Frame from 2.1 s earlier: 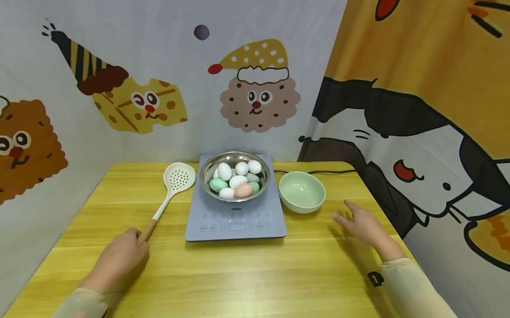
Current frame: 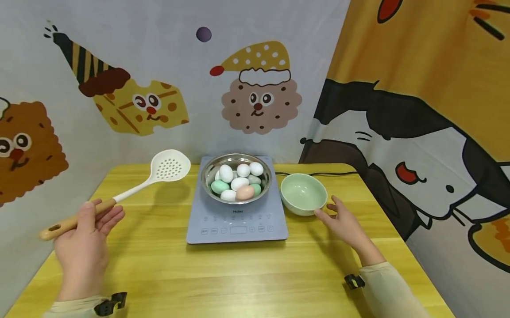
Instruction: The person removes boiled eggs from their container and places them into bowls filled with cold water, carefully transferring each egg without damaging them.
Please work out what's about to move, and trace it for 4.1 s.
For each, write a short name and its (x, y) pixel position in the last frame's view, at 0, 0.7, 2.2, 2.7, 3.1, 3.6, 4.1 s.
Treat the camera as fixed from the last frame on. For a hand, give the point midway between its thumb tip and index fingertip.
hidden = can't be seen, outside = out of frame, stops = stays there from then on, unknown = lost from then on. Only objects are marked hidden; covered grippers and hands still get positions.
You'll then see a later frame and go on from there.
white slotted spoon with wooden handle: (127, 193) (160, 174) (193, 172) (175, 181) (178, 176) (239, 172) (272, 186)
white egg: (226, 173) (226, 173) (229, 174) (225, 172) (231, 166) (288, 171) (307, 192)
left hand: (93, 199) (138, 171) (183, 174) (156, 175) (158, 171) (223, 164) (262, 181)

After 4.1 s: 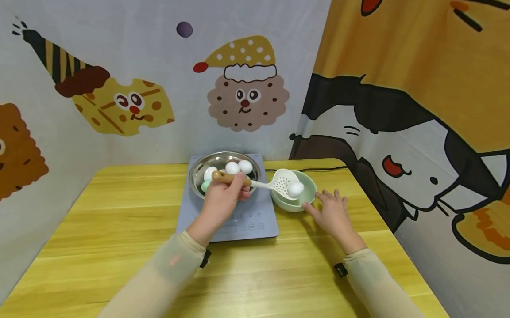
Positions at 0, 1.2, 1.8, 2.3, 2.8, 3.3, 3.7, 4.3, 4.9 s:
white slotted spoon with wooden handle: (260, 185) (190, 164) (187, 173) (196, 170) (184, 171) (188, 172) (195, 178) (207, 179) (199, 179)
white egg: (296, 189) (281, 189) stops
white egg: (232, 168) (232, 168) (232, 168) (232, 168) (231, 171) (235, 173) (246, 179) stops
left hand: (248, 179) (176, 174) (176, 183) (189, 183) (171, 171) (175, 176) (183, 187) (200, 188) (185, 174)

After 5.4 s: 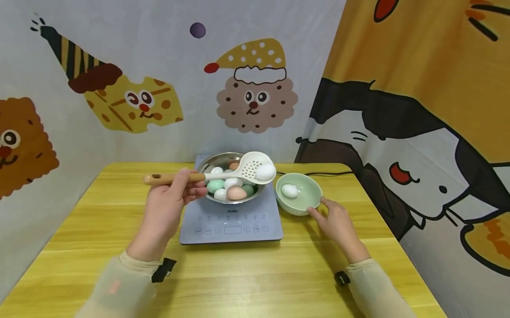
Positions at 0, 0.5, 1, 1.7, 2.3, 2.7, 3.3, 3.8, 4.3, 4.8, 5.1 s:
white slotted spoon with wooden handle: (214, 177) (263, 187) (279, 192) (209, 158) (217, 166) (220, 171) (225, 185) (209, 185) (212, 180) (250, 188) (259, 191)
white egg: (265, 171) (299, 191) (302, 203) (300, 194) stops
white egg: (249, 168) (249, 168) (249, 168) (249, 168) (249, 168) (253, 174) (253, 182) (249, 179) (260, 171) (291, 188) (294, 193)
left hand: (196, 170) (250, 182) (275, 197) (201, 170) (211, 178) (213, 177) (217, 192) (189, 182) (193, 177) (235, 184) (248, 189)

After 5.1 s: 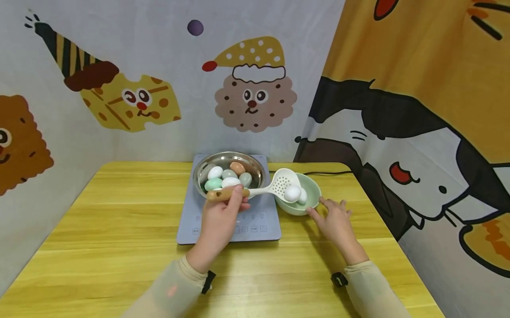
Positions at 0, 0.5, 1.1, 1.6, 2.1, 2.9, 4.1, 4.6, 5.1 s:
white slotted spoon with wooden handle: (257, 192) (266, 191) (255, 182) (182, 183) (183, 192) (199, 185) (205, 187) (245, 187) (264, 188)
pale pink egg: (230, 193) (230, 193) (230, 193) (230, 193) (232, 192) (246, 186) (264, 176) (294, 183) (304, 187)
left hand: (246, 189) (260, 193) (243, 193) (168, 197) (167, 204) (185, 185) (185, 182) (227, 183) (256, 185)

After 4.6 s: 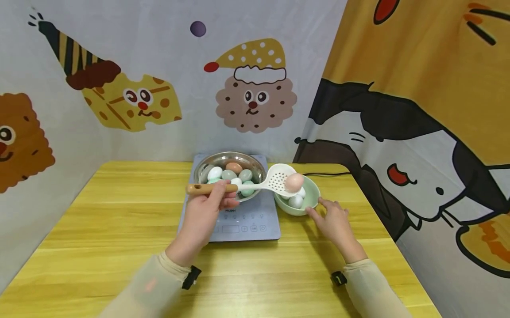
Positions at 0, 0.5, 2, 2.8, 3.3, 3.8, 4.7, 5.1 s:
white slotted spoon with wooden handle: (246, 186) (265, 188) (221, 178) (227, 193) (239, 203) (252, 206) (237, 188) (207, 183)
pale pink egg: (294, 183) (304, 187) (307, 197) stops
left hand: (229, 182) (257, 185) (212, 194) (227, 215) (243, 227) (265, 228) (245, 201) (194, 178)

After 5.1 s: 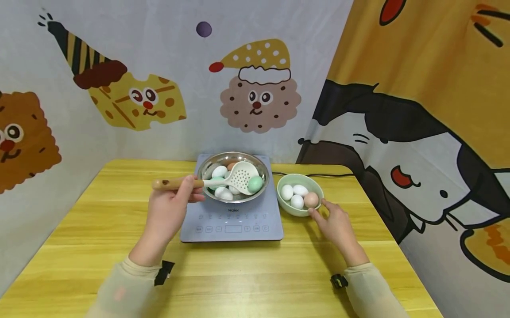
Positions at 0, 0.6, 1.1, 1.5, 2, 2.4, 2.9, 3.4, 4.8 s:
white slotted spoon with wooden handle: (211, 183) (204, 180) (241, 177) (262, 187) (272, 187) (236, 177) (191, 180) (208, 184) (222, 178)
mint green egg: (255, 184) (252, 178) (285, 179) (296, 195) (307, 204) stops
left hand: (199, 178) (186, 174) (226, 168) (254, 182) (267, 185) (225, 186) (178, 190) (200, 202) (215, 194)

